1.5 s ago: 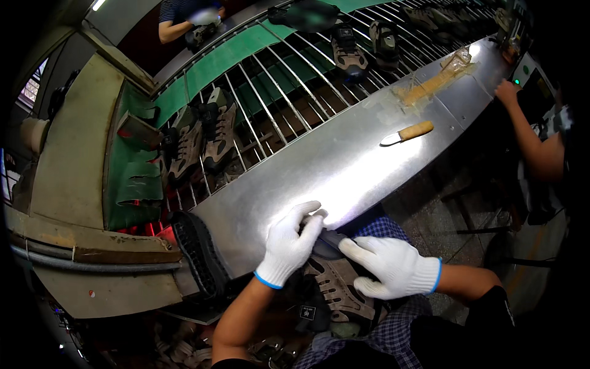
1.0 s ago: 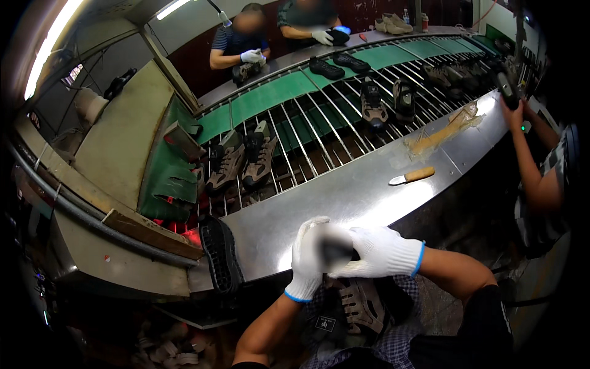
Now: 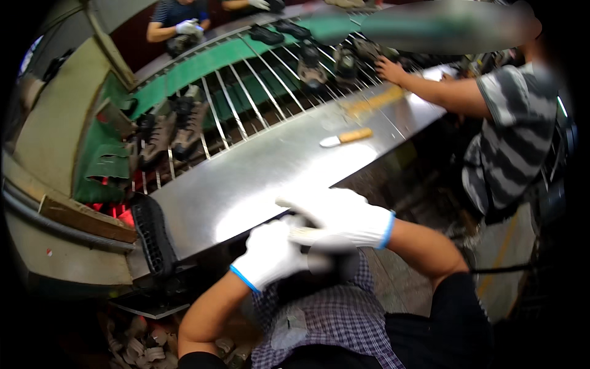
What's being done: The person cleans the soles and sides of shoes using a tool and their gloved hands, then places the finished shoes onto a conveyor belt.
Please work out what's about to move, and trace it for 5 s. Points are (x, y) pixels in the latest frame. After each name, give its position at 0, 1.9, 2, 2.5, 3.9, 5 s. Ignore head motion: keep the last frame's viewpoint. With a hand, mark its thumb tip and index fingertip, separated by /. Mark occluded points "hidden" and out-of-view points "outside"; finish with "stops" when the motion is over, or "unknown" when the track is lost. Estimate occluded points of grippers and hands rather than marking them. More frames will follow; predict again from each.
brown hiking shoe with black sole: (318, 266) (324, 239) (323, 239) (321, 241) (277, 295) (266, 199)
left hand: (321, 263)/(305, 226) (338, 267)/(309, 255) (335, 266)/(307, 255) (333, 267)/(305, 256) (259, 257)/(277, 271) (302, 239)/(256, 216)
right hand: (301, 228)/(292, 199) (342, 265)/(343, 225) (342, 268)/(341, 227) (338, 264)/(338, 224) (295, 322)/(284, 266) (299, 175)/(297, 141)

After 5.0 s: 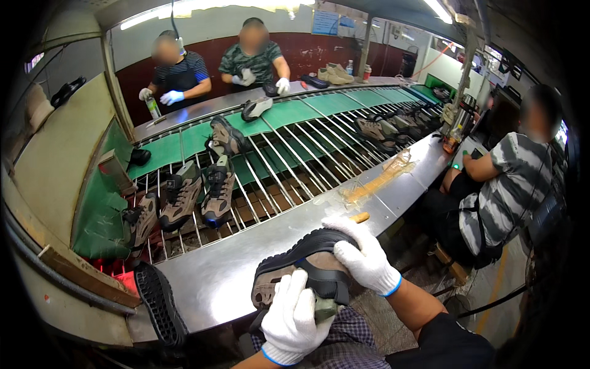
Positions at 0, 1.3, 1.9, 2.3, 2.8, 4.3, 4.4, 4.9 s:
brown hiking shoe with black sole: (306, 272) (284, 308) (273, 310) (172, 266) (248, 278) stops
knife with yellow wooden handle: (358, 219) (358, 219) (358, 219) (337, 217) (296, 254) (257, 256) (261, 252) (262, 256)
left hand: (339, 301)/(308, 287) (327, 346)/(338, 332) (315, 346)/(324, 336) (155, 283)/(138, 268) (234, 315)/(217, 315) (251, 280)/(226, 242) stops
right hand: (333, 250)/(326, 222) (313, 303)/(309, 283) (294, 300)/(295, 290) (350, 219)/(345, 210) (305, 258)/(302, 247) (269, 270)/(279, 261) (273, 265)/(281, 258) (274, 266)/(281, 255)

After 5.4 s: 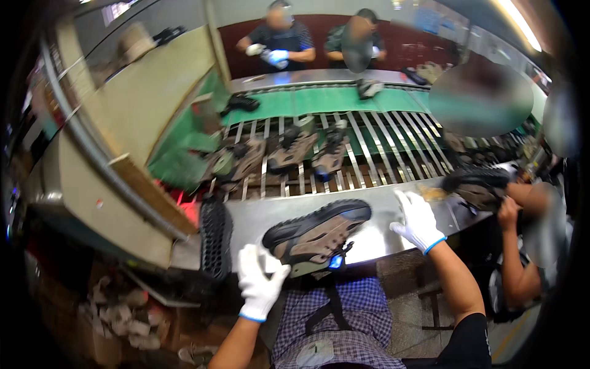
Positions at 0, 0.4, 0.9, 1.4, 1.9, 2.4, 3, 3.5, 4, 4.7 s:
brown hiking shoe with black sole: (318, 236) (300, 209) (351, 202) (331, 202) (377, 266) (362, 270) (366, 252) (412, 153) stops
knife with yellow wooden handle: (396, 222) (418, 221) stops
brown shoe upper on green last: (330, 152) (330, 152) (330, 152) (330, 152) (330, 152) (330, 152) (330, 152) (330, 152) (343, 154) (331, 284)
left hand: (294, 268)/(265, 245) (293, 220)/(258, 194) (359, 194)/(338, 161) (319, 195)/(303, 164) (387, 299)/(395, 275) (370, 303)/(378, 284) (346, 267)/(340, 236) (291, 248)/(285, 241) (292, 247)/(285, 242) (332, 265)/(324, 245)
right hand: (394, 225)/(399, 196) (333, 226)/(336, 194) (358, 157)/(355, 144) (359, 200)/(368, 158) (416, 270)/(417, 257) (402, 289)/(394, 249) (408, 247)/(380, 244) (369, 165)/(369, 134) (361, 150)/(355, 144) (354, 284)/(352, 278)

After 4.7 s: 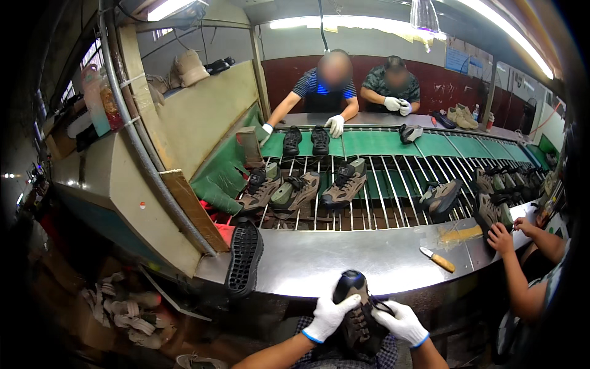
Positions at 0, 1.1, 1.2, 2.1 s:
brown shoe upper on green last: (357, 314) (381, 323) (393, 316) (369, 351)
black rubber sole: (244, 258) (300, 304) (335, 310) (348, 318)
left hand: (358, 297)/(351, 278) (323, 269)/(330, 256) (338, 281)/(356, 268) (370, 295)/(369, 295)
right hand: (377, 317)/(375, 311) (410, 312)/(369, 327) (420, 308)/(381, 321) (386, 342)/(361, 342)

